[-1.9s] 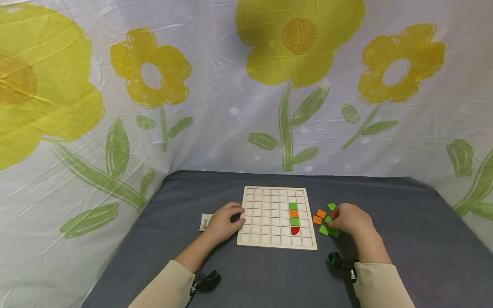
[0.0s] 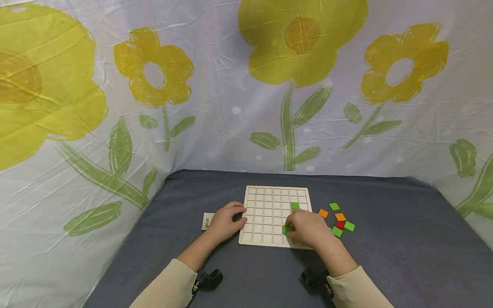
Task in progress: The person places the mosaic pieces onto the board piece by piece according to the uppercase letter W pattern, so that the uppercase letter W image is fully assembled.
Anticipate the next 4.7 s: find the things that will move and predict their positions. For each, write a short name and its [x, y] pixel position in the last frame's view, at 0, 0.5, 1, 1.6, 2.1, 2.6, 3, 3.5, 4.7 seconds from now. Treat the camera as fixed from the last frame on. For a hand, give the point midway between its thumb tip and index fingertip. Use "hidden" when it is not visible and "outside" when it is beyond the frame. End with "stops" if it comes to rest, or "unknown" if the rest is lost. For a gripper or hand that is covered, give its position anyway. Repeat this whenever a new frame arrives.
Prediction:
orange square tile: [340, 216] [340, 216] hidden hidden [338, 216] [337, 207] [316, 205] [288, 218] [277, 230]
right hand: [281, 230] [284, 231] [294, 214] [328, 211] [333, 220] [330, 209] [309, 208] [281, 221] [267, 229]

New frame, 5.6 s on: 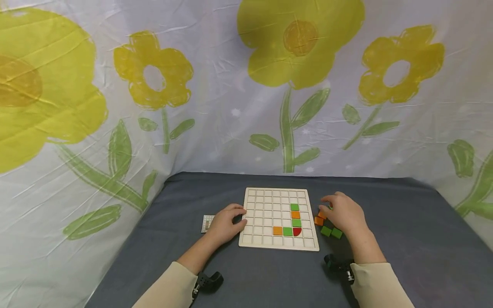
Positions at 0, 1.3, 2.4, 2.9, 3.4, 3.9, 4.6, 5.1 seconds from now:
green square tile: hidden [332, 198] [280, 218] [277, 222] stops
right hand: [313, 205] [327, 201] [278, 218] [274, 222] [279, 218] [303, 203] [317, 214] [321, 213]

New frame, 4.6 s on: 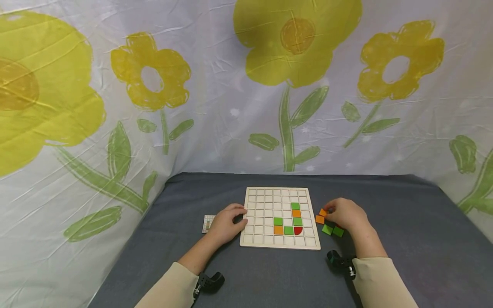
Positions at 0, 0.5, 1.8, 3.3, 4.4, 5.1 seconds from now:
orange square tile: [324, 212] [326, 210] [290, 203] [278, 212] stops
right hand: [318, 213] [322, 211] [287, 205] [277, 215] stops

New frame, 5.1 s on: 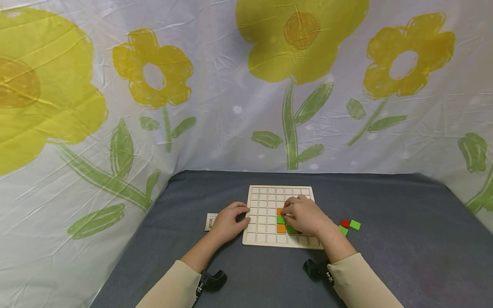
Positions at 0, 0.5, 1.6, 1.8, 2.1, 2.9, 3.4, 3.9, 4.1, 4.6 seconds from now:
green square tile: [355, 225] [355, 225] [355, 225] [355, 225] [354, 224] [355, 213] [342, 200] [315, 199] [304, 202] [282, 216]
right hand: [276, 215] [280, 209] [323, 215] [328, 218] [349, 221] [350, 213] [337, 202] [310, 199] [301, 202] [281, 214]

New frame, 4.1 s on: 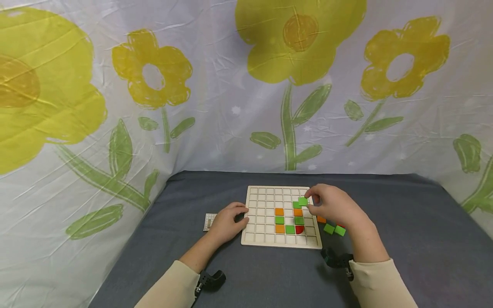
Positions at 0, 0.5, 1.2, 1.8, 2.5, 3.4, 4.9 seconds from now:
green square tile: [303, 202] [280, 216] [270, 228] stops
red quarter-circle tile: [343, 223] [343, 223] [343, 223] [343, 223] [343, 223] [340, 217] [293, 206]
right hand: [300, 202] [279, 214] [268, 227] [266, 226] [308, 208] [334, 217] [290, 207]

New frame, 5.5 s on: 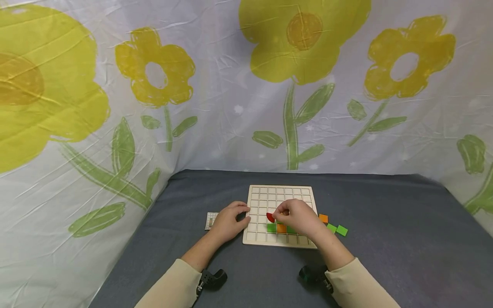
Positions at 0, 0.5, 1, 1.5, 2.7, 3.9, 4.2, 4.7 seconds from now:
red quarter-circle tile: [270, 217] [263, 226] stops
right hand: [268, 216] [261, 223] [260, 223] [255, 227] [269, 214] [291, 204] [310, 200] [335, 226]

